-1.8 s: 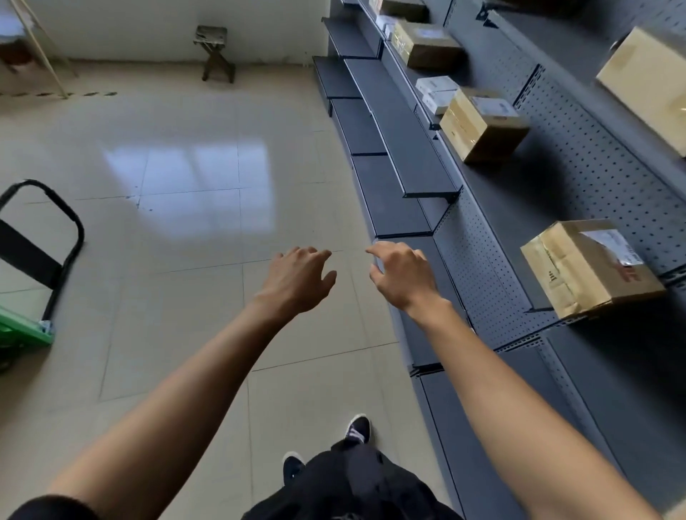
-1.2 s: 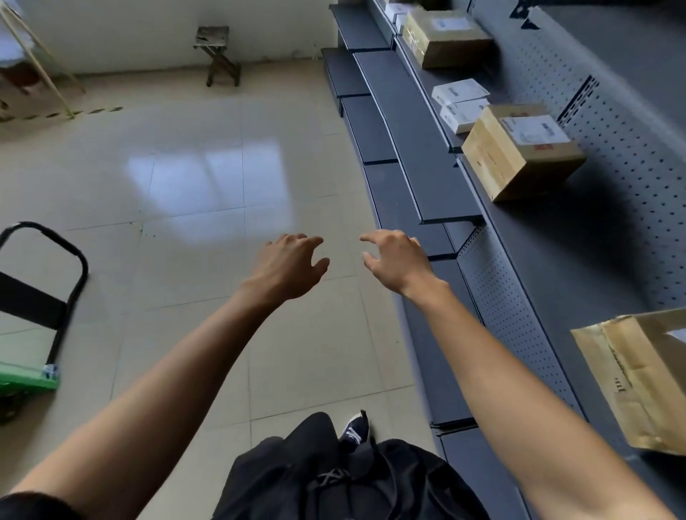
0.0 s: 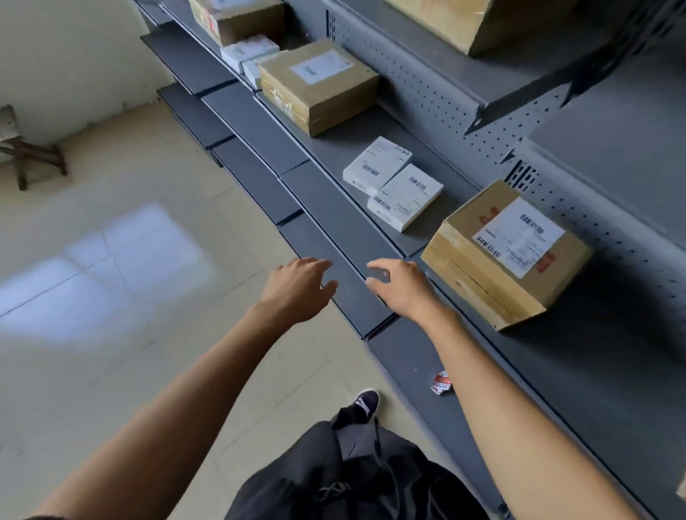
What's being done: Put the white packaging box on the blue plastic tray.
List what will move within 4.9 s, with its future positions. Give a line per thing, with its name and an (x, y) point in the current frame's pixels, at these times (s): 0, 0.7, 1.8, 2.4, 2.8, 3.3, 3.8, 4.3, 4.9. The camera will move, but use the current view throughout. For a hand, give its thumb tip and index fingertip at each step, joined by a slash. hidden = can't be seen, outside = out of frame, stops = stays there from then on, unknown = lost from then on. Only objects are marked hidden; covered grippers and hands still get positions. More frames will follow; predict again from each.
white packaging box with barcode label: (377, 164) (377, 164) (377, 164) (367, 165) (353, 177) (342, 226) (400, 401) outside outside
white packaging box with barcode label: (405, 196) (405, 196) (405, 196) (403, 199) (388, 217) (373, 288) outside outside outside
left hand: (338, 278)/(332, 258) (349, 194)/(352, 184) (355, 188)/(368, 167) (352, 192)/(368, 166) (333, 199)/(351, 184) (313, 251)/(332, 237) (334, 432)/(375, 424) outside outside
right hand: (370, 278)/(369, 264) (378, 228)/(384, 212) (370, 196)/(404, 183) (369, 208)/(398, 192) (355, 230)/(380, 215) (332, 302)/(365, 285) outside outside outside

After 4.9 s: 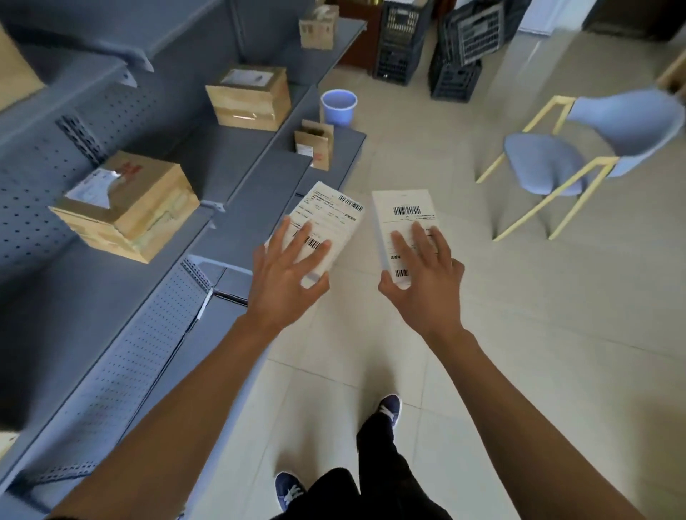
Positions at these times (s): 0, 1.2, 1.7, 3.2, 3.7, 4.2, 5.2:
white packaging box with barcode label: (319, 228) (443, 69) (452, 33) outside outside outside outside
white packaging box with barcode label: (407, 236) (504, 76) (496, 46) outside outside outside outside
left hand: (324, 275)/(323, 248) (444, 100)/(442, 84) (452, 58)/(449, 46) outside outside outside outside
right hand: (385, 275)/(398, 239) (487, 97)/(497, 78) (485, 60)/(492, 47) outside outside outside outside

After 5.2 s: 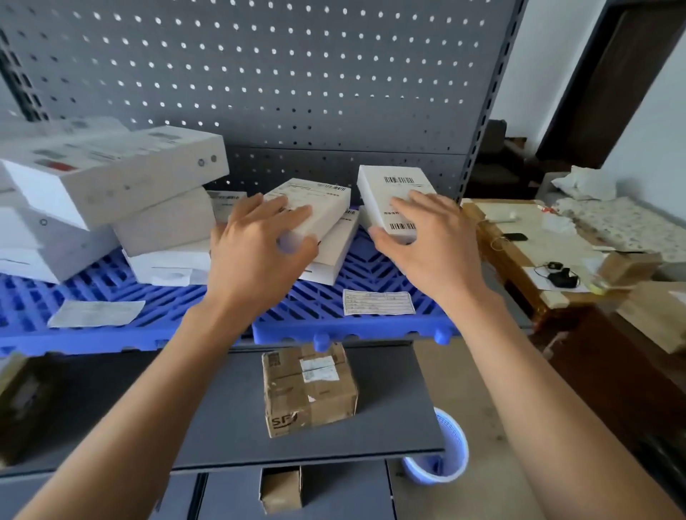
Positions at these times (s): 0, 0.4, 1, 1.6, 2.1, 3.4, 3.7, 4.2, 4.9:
white packaging box with barcode label: (303, 212) (302, 219) (290, 221) (290, 221) hidden hidden hidden hidden hidden
white packaging box with barcode label: (398, 201) (377, 212) (382, 208) (382, 208) hidden hidden hidden hidden hidden
left hand: (310, 236)/(307, 206) (320, 243)/(302, 213) (308, 275)/(297, 247) outside unknown
right hand: (373, 229)/(394, 203) (358, 234)/(376, 210) (354, 259)/(349, 246) outside outside unknown

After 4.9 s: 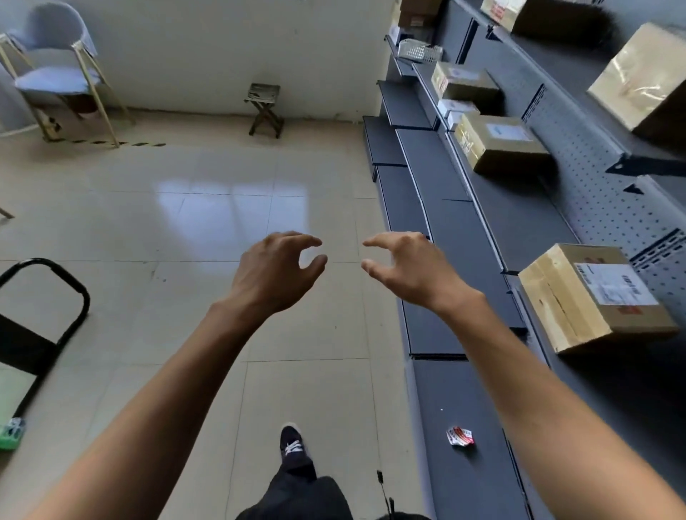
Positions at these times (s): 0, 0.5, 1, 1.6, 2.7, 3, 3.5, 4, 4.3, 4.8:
left hand: (323, 254)/(319, 239) (343, 155)/(341, 149) (374, 107)/(370, 99) (376, 78)/(376, 74) (445, 91)/(450, 93) (443, 103)/(454, 103) (433, 105)/(440, 107) (437, 115)/(456, 107) (437, 115)/(452, 110) (433, 113)/(446, 110)
right hand: (363, 259)/(365, 240) (379, 158)/(381, 152) (402, 112)/(401, 104) (402, 86)/(403, 81) (451, 107)/(458, 104) (449, 119)/(461, 115) (442, 122)/(450, 119) (440, 121)/(461, 118) (443, 116)/(461, 117) (436, 118)/(453, 117)

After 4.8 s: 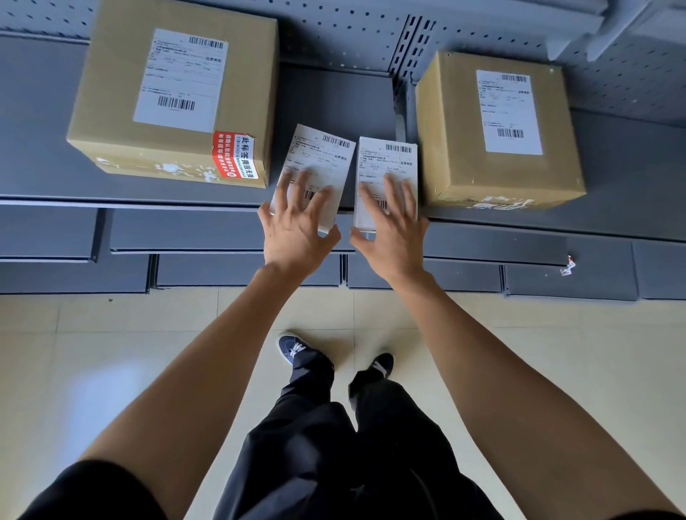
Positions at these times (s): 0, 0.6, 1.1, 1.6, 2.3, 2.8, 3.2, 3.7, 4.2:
white packaging box with barcode label: (313, 177) (317, 235) (506, 343) outside outside outside outside outside outside
white packaging box with barcode label: (386, 184) (404, 245) (620, 389) outside outside outside outside outside outside
left hand: (334, 229)/(324, 194) (330, 283)/(331, 254) (503, 415)/(522, 385) (678, 481)/outside outside outside outside outside outside
right hand: (355, 229)/(365, 189) (379, 298)/(383, 251) (564, 441)/(593, 393) outside outside outside outside outside outside

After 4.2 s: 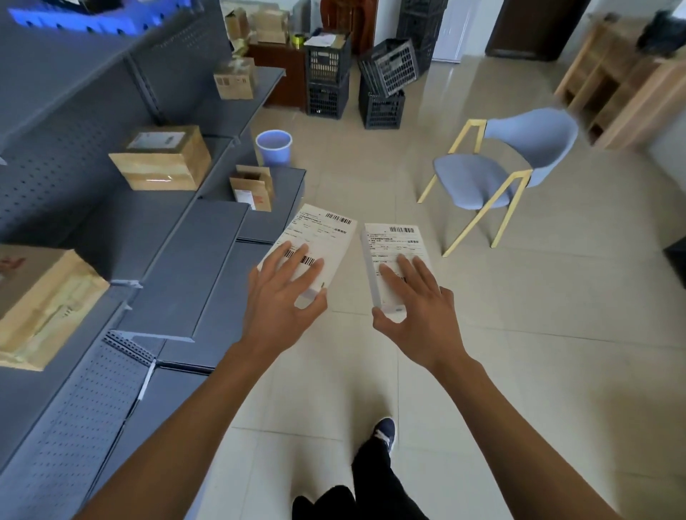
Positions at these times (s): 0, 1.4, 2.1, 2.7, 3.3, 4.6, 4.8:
white packaging box with barcode label: (310, 250) (335, 76) (332, 24) outside outside outside outside
white packaging box with barcode label: (397, 267) (384, 86) (368, 33) outside outside outside outside
left hand: (323, 290)/(315, 265) (343, 100)/(339, 89) (340, 46)/(335, 32) (311, 3)/outside outside outside outside
right hand: (376, 312)/(383, 270) (372, 107)/(376, 86) (362, 50)/(363, 34) (336, 7)/outside outside outside outside

